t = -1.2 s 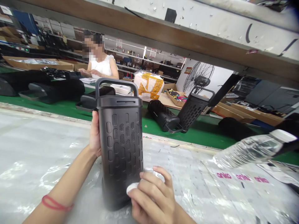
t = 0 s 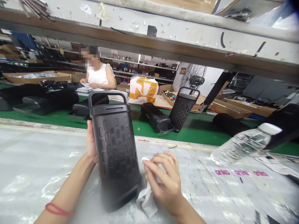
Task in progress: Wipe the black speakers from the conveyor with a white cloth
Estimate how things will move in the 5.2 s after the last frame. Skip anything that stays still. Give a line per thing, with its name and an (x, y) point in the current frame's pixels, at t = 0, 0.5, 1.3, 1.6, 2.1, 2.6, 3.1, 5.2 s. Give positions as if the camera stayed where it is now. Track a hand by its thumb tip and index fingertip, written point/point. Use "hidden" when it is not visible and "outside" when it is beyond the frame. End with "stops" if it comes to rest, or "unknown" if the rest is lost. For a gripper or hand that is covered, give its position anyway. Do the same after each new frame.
black speaker with handle: (116, 152) (116, 153) (118, 158) (117, 154) (117, 156) (118, 156) (112, 152) (176, 141)
white cloth: (147, 190) (131, 187) (132, 189) (137, 189) (127, 185) (139, 184) (126, 182) hidden
left hand: (89, 120)/(120, 122) (91, 120)/(121, 122) (93, 121)/(120, 124) (94, 120)/(119, 122) (94, 121)/(121, 124) (89, 124)/(120, 126) (88, 124)/(117, 124) (119, 127)/(116, 126)
right hand: (149, 168)/(143, 166) (138, 188)/(131, 187) (132, 176)/(125, 175) (140, 168)/(133, 166) (131, 187)/(125, 186) (138, 177)/(131, 177) (135, 185)/(125, 187) (184, 158)/(176, 132)

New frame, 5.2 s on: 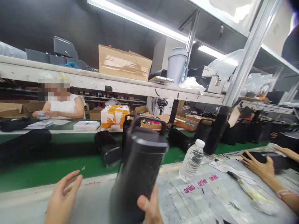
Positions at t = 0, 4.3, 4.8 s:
black speaker with handle: (127, 132) (116, 156) outside
right hand: (141, 198)/(141, 164) (121, 134)/(125, 134) (114, 157)/(120, 158)

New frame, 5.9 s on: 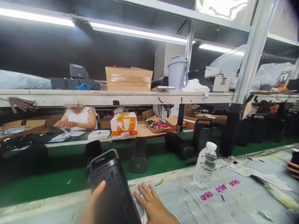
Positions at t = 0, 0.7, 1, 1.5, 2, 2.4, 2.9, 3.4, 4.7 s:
white cloth: hidden (144, 206) (134, 201) (127, 207) outside (152, 183) (163, 210) stops
black speaker with handle: (112, 196) (117, 215) (115, 218) (113, 215) (108, 212) (122, 223) (127, 219) (129, 218) (138, 219)
left hand: (107, 178)/(113, 178) (106, 183)/(108, 177) (105, 181)/(107, 177) (104, 181)/(106, 176) (103, 181)/(106, 178) (116, 197)/(111, 181) unknown

